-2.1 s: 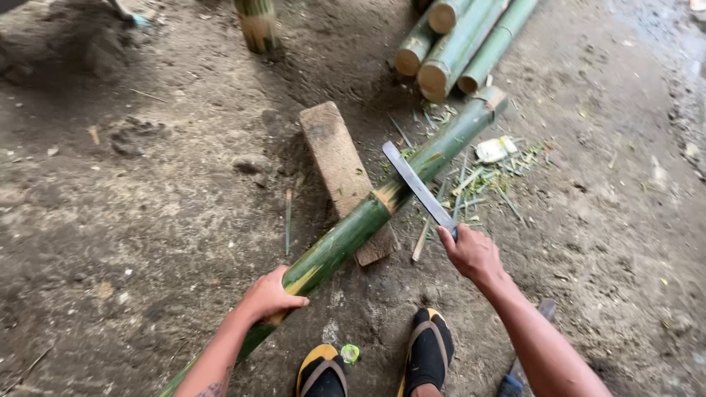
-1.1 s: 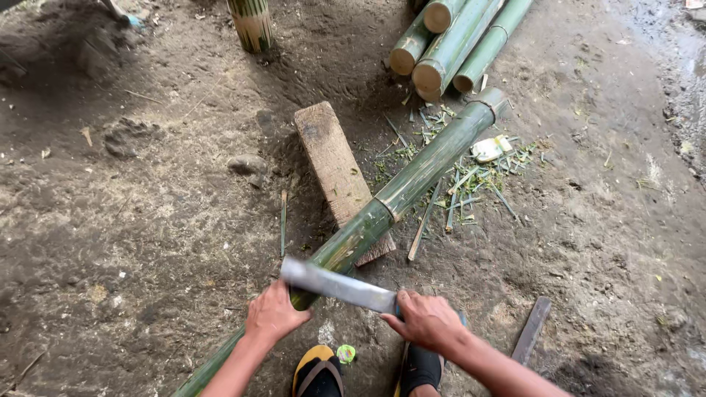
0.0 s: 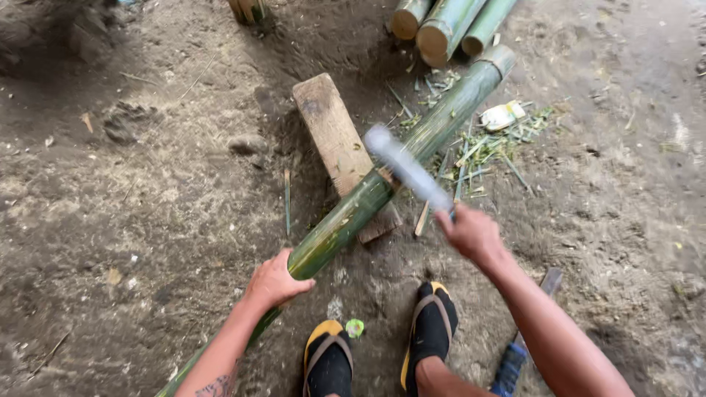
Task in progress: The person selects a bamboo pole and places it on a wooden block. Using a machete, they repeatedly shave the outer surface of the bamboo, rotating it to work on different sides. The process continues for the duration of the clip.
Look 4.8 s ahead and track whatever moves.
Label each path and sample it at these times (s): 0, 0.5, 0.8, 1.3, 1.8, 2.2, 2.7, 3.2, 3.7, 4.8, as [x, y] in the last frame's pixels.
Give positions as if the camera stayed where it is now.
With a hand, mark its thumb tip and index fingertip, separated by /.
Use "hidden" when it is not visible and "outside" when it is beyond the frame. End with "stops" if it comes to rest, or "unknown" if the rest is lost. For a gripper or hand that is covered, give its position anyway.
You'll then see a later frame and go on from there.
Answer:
long green bamboo pole: [333, 232] [331, 230] [323, 235] [352, 227] [349, 227] [345, 232] [337, 232] [340, 221] [325, 237] [335, 218]
machete with blue handle: [410, 172] [419, 160] [363, 228] [357, 248] [361, 256] [395, 213] [385, 217] [358, 250] [375, 222] [432, 158]
left hand: [311, 284]/[292, 252] [309, 281]/[297, 255] [308, 275]/[298, 251] [322, 292]/[300, 261] [323, 289]/[297, 261] [320, 285]/[298, 256] [315, 285]/[297, 254] [317, 279]/[303, 247] [316, 276]/[303, 245] [315, 271]/[296, 244]
right hand: [431, 215]/[450, 223] [432, 206]/[451, 220] [407, 249]/[427, 243] [394, 278]/[417, 271] [409, 273]/[430, 267] [424, 253]/[442, 254] [420, 252]/[439, 258] [407, 265]/[429, 255] [416, 250]/[436, 250] [441, 207]/[461, 222]

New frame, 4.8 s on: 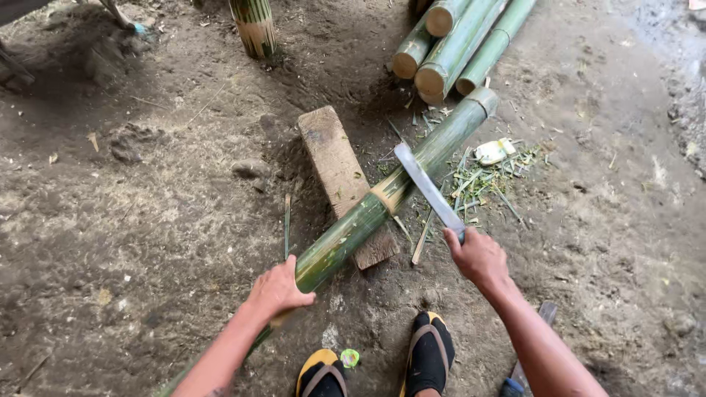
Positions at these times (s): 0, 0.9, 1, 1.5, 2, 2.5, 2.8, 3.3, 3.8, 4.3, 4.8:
long green bamboo pole: [333, 245] [242, 304] [238, 310] [269, 318] [334, 281] [322, 280] [322, 284] [324, 276] [325, 276] [326, 270] [328, 271]
machete with blue handle: [428, 190] [442, 199] [442, 200] [377, 247] [357, 273] [414, 216] [359, 274] [431, 202] [481, 179] [416, 209] [410, 215]
left hand: [311, 298]/[292, 270] [355, 267]/[335, 222] [348, 274]/[331, 237] [339, 303]/[318, 270] [335, 304]/[314, 287] [334, 297]/[312, 262] [333, 300]/[311, 286] [336, 295]/[314, 266] [336, 298]/[313, 270] [334, 295]/[313, 269] [337, 291]/[318, 266]
right hand: [437, 237]/[456, 253] [450, 241]/[468, 253] [455, 243]/[477, 255] [407, 285]/[428, 292] [404, 290]/[429, 287] [428, 261]/[449, 272] [405, 291]/[430, 287] [439, 254]/[461, 262] [478, 222]/[489, 246] [429, 253]/[451, 265] [429, 255]/[450, 266]

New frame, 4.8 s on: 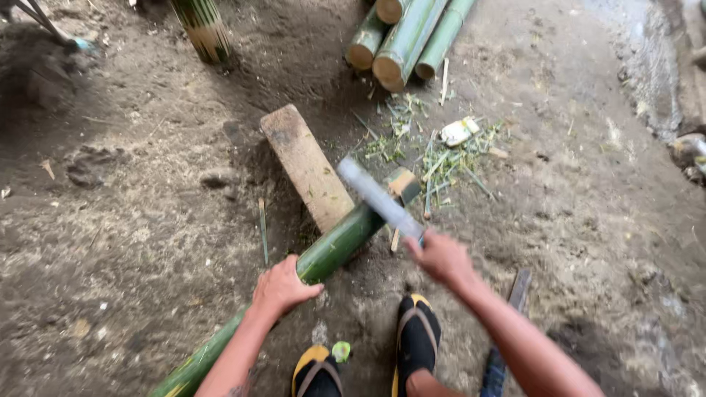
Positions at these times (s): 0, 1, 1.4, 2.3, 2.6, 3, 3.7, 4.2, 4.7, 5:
long green bamboo pole: [309, 268] [307, 270] [307, 273] [301, 281] [306, 276] [303, 274] [295, 274] [304, 272] [250, 313] [253, 313]
machete with blue handle: [383, 203] [361, 226] [430, 177] [375, 217] [350, 258] [402, 195] [366, 232] [365, 231] [369, 247] [357, 254]
left hand: [320, 287]/[298, 265] [316, 292]/[294, 265] [317, 294]/[294, 268] [314, 302]/[287, 275] [317, 297]/[289, 274] [315, 295]/[291, 278] [306, 297]/[282, 274] [317, 290]/[290, 264] [325, 278]/[297, 254] [323, 288]/[296, 264]
right hand: [405, 240]/[427, 248] [390, 261]/[413, 263] [443, 213]/[459, 228] [398, 265]/[421, 272] [387, 284]/[410, 280] [423, 235]/[442, 244] [395, 262]/[418, 265] [407, 272]/[424, 254] [406, 304]/[426, 278] [391, 316]/[412, 286]

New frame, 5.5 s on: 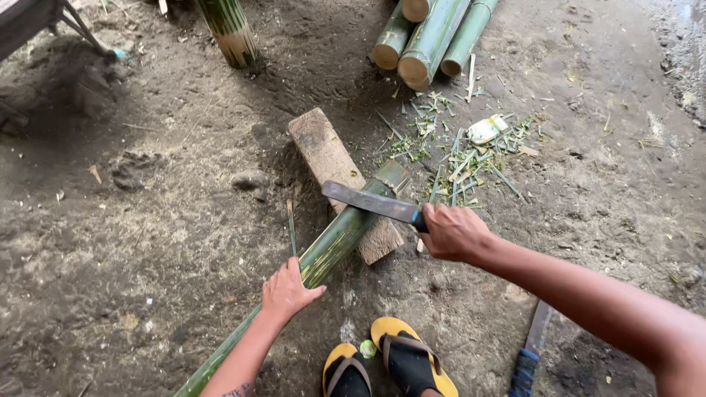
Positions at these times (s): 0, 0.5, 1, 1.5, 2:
machete with blue handle: [375, 203] [384, 189] [387, 176] [420, 158] [439, 157]
right hand: [425, 230]/[439, 219] [412, 229]/[434, 220] [413, 217]/[435, 210] [445, 199]/[465, 202] [458, 198]/[480, 206]

